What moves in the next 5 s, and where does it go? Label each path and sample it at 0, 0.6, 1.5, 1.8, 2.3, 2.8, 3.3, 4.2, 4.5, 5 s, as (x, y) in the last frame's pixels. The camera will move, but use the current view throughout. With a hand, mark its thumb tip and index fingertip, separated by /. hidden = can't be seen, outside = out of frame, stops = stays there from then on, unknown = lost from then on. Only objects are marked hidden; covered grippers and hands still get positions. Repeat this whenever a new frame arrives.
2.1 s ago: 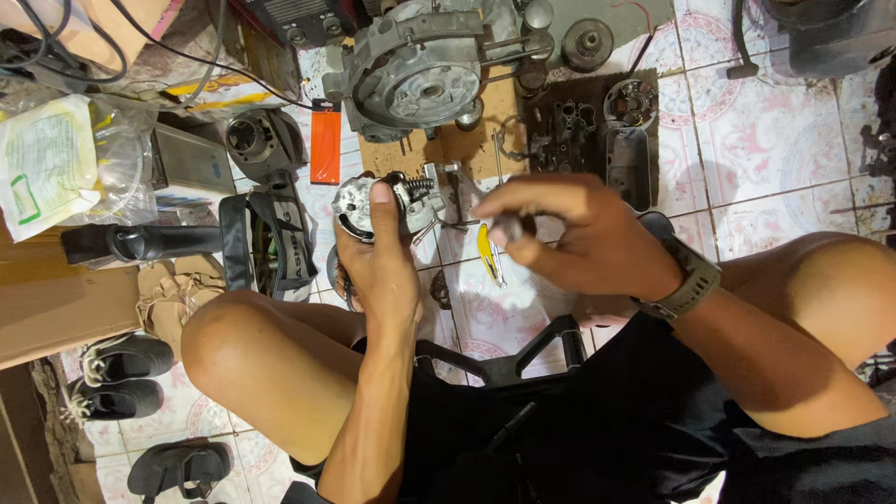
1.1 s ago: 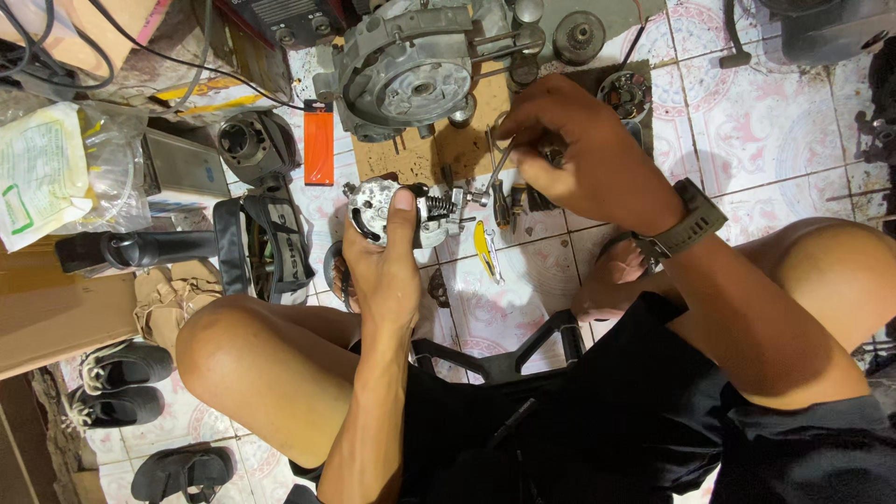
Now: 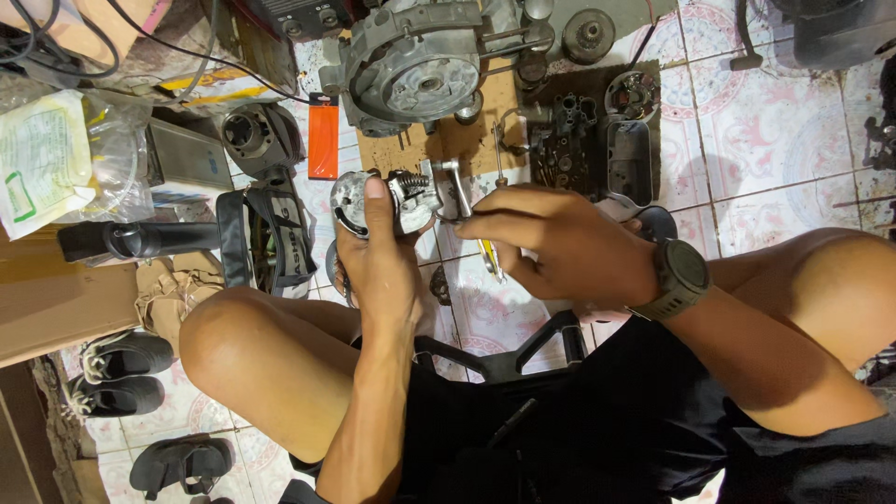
round metal engine part with spring: (378, 203) (396, 207) (381, 201) (388, 206) (406, 220) (392, 214) (391, 205) (387, 207) (381, 203) (396, 206)
silver ring spanner: (462, 196) (507, 158) (491, 177) (483, 194) (523, 158) (512, 167) (488, 201) (512, 174) (496, 191) (505, 181)
left hand: (370, 186)/(361, 165) (406, 193)/(397, 179) (388, 190)/(355, 174) (389, 183)/(369, 169) (426, 208)/(389, 177) (409, 201)/(359, 174) (389, 192)/(370, 172) (398, 192)/(359, 171) (386, 190)/(348, 176) (404, 181)/(383, 180)
right hand: (502, 237)/(459, 234) (511, 164)/(505, 141) (504, 197)/(501, 172) (491, 213)/(484, 206) (548, 145)/(528, 118) (533, 175)/(525, 147) (487, 233)/(494, 218) (524, 171)/(526, 164) (510, 209)/(490, 178) (505, 189)/(489, 180)

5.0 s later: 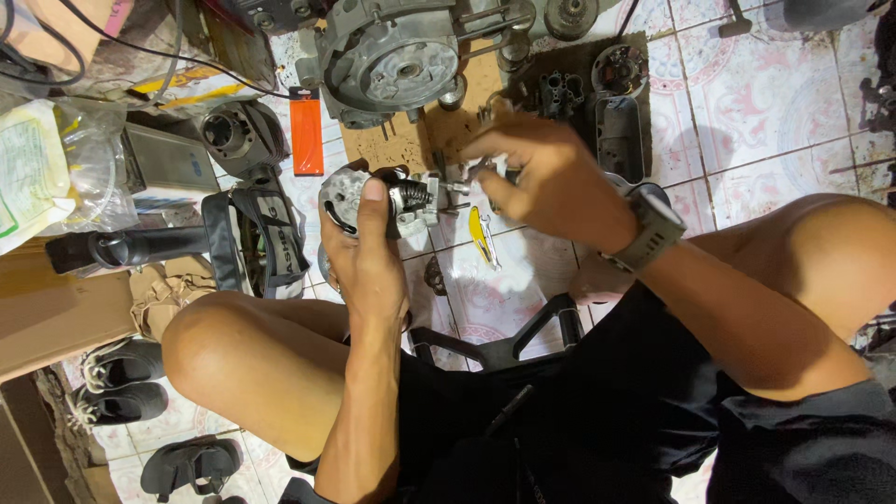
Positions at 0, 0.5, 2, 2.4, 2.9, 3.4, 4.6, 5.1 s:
round metal engine part with spring: (370, 200) (367, 200) (359, 203) (343, 204) (354, 209) (360, 205) (370, 202) (354, 194)
silver ring spanner: (483, 168) (489, 154) (484, 155) (447, 172) (474, 169) (486, 153) (498, 151) (470, 181)
left hand: (374, 174)/(355, 174) (376, 185)/(346, 165) (370, 187)/(332, 170) (347, 192)/(305, 178) (355, 194)/(341, 188) (371, 190)/(331, 170) (381, 188)/(345, 169) (353, 182)/(333, 176)
right hand: (484, 175)/(466, 167) (510, 139)/(503, 123) (500, 127)/(506, 150) (471, 200)/(449, 162) (470, 170)/(454, 165) (510, 143)/(491, 124) (520, 138)/(500, 115) (478, 212)/(478, 187)

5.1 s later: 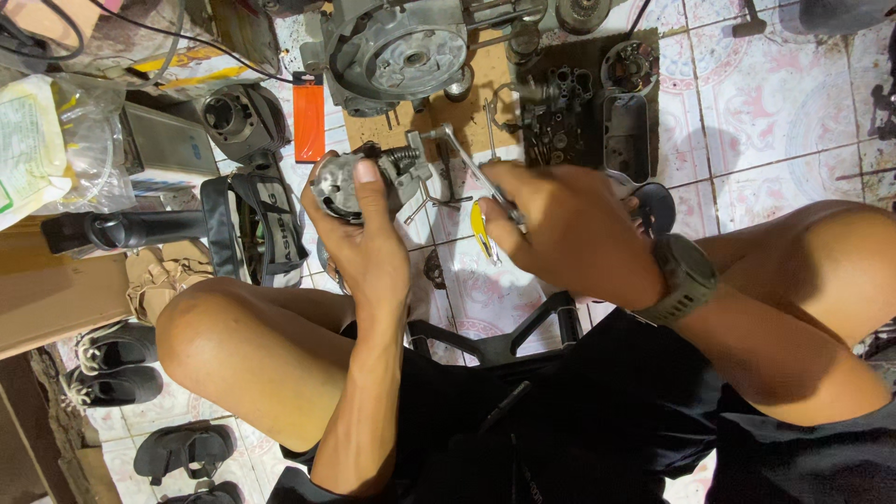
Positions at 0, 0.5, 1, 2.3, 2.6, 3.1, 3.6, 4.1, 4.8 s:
round metal engine part with spring: (360, 182) (385, 191) (372, 190) (360, 188) (351, 187) (367, 190) (377, 195) (366, 187) (382, 193)
silver ring spanner: (479, 172) (512, 155) (495, 149) (481, 155) (476, 177) (476, 178) (510, 152) (475, 155) (504, 150)
left hand: (360, 169)/(338, 163) (392, 182)/(341, 172) (383, 172)/(339, 157) (367, 172)/(327, 160) (355, 174)/(318, 162) (368, 181)/(355, 164) (390, 180)/(354, 158) (372, 176)/(329, 163) (385, 180)/(338, 175)
right hand: (486, 205)/(487, 180) (503, 145)/(502, 146) (517, 159)/(507, 130) (514, 145)/(497, 141) (475, 189)/(473, 173) (481, 198)/(487, 205) (540, 126)/(514, 125) (502, 184)/(483, 144) (509, 131)/(502, 112)

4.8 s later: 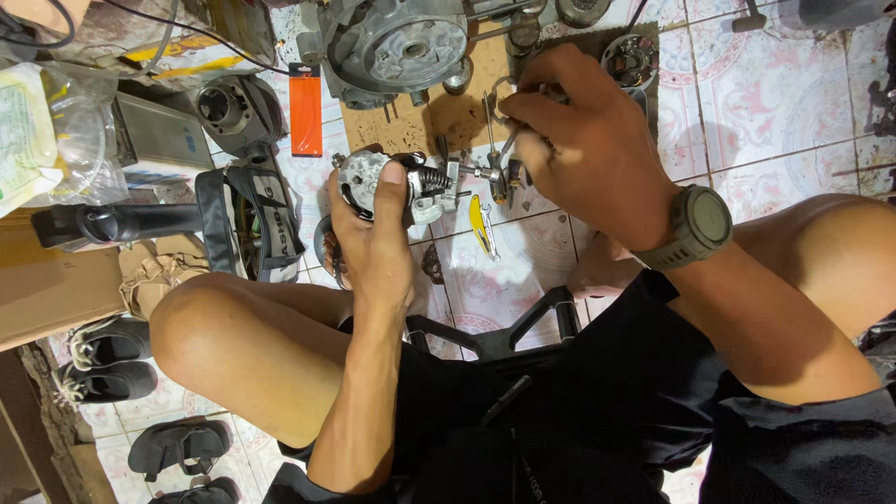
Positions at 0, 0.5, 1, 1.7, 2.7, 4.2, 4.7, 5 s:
round metal engine part with spring: (384, 186) (377, 181) (380, 183) (379, 181) (380, 180) (425, 140) (461, 135) (464, 122)
silver ring spanner: (508, 143) (533, 122) (529, 137) (531, 136) (520, 133) (645, 68) (713, 41) (713, 43)
small metal bolt: hidden (469, 157) (465, 155) (465, 154) (467, 154) (586, 79) (650, 51) (653, 45)
left hand: (388, 172)/(338, 168) (383, 162)/(365, 158) (386, 164)/(362, 154) (387, 157)/(365, 150) (384, 164)/(353, 146) (432, 141)/(406, 135) (465, 138)/(459, 128) (465, 126)/(453, 108)
right hand: (513, 123)/(507, 104) (510, 141)/(499, 179) (475, 157)/(468, 167) (477, 160)/(474, 158) (486, 150)/(491, 189) (606, 81)/(598, 100) (672, 56)/(660, 78) (674, 52)/(663, 64)

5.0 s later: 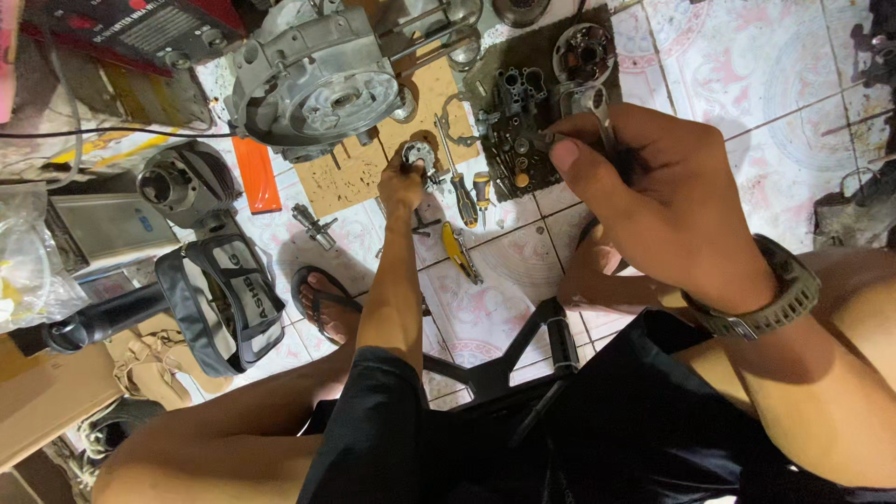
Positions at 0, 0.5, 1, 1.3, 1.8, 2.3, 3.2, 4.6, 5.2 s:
round metal engine part with spring: (419, 157) (424, 121) (423, 117) (417, 122) (341, 286) stops
silver ring spanner: (608, 133) (624, 112) (636, 111) (651, 100) (599, 116) (531, 152) (505, 216) (450, 265) (447, 259)
Y-shaped socket wrench: hidden hidden hidden hidden hidden hidden (332, 199) (315, 304) (306, 311)
small metal bolt: (545, 139) (558, 118) (572, 110) (583, 103) (546, 128) (467, 162) (420, 240) (403, 303) (401, 298)
left hand: (420, 162)/(405, 144) (421, 156)/(408, 136) (423, 148)/(411, 152) (415, 154)/(407, 163) (398, 163)/(394, 162) (419, 157)/(428, 144) (341, 204)/(324, 204) (318, 308)/(293, 291) (316, 313)/(289, 299)
right hand: (566, 148)/(561, 156) (583, 128)/(627, 176) (596, 120)/(637, 165) (605, 110)/(599, 111) (568, 133)/(560, 145) (482, 158)/(490, 190) (440, 250)/(425, 230) (406, 308)/(391, 285) (410, 304)/(392, 283)

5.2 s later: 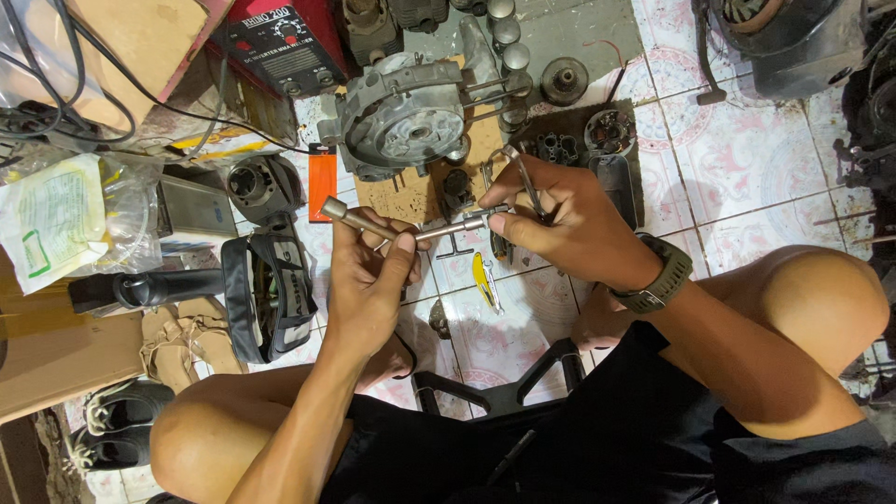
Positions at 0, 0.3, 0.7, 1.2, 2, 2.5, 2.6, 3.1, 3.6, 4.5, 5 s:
silver ring spanner: (529, 183) (522, 191) (527, 201) (535, 195) (523, 201) (493, 186) (496, 196) (481, 218) (482, 223) (491, 222) (476, 232)
Y-shaped socket wrench: (398, 237) (395, 236) (393, 239) (390, 239) (394, 247) (371, 244) (369, 243) (367, 243) (369, 247) (392, 254) (397, 265)
small metal bolt: (489, 213) (485, 214) (483, 220) (493, 211) (485, 218) (462, 203) (461, 200) (460, 204) (461, 202) (467, 197) (463, 212)
left hand: (405, 239)/(387, 225) (401, 237)/(380, 223) (400, 239)/(378, 229) (397, 240)/(375, 229) (417, 247)/(384, 236) (397, 237)/(357, 233) (394, 238)/(355, 234) (397, 237)/(357, 236) (402, 241)/(365, 243) (410, 240)/(386, 247) (385, 229)/(428, 242)
right hand: (494, 219)/(484, 200) (489, 225)/(478, 206) (488, 216)/(477, 207) (490, 216)/(488, 199) (512, 203)/(486, 200) (505, 210)/(467, 199) (500, 204)/(470, 184) (492, 228)/(458, 200) (486, 239)/(458, 205) (487, 227)/(464, 202) (497, 244)/(467, 225)

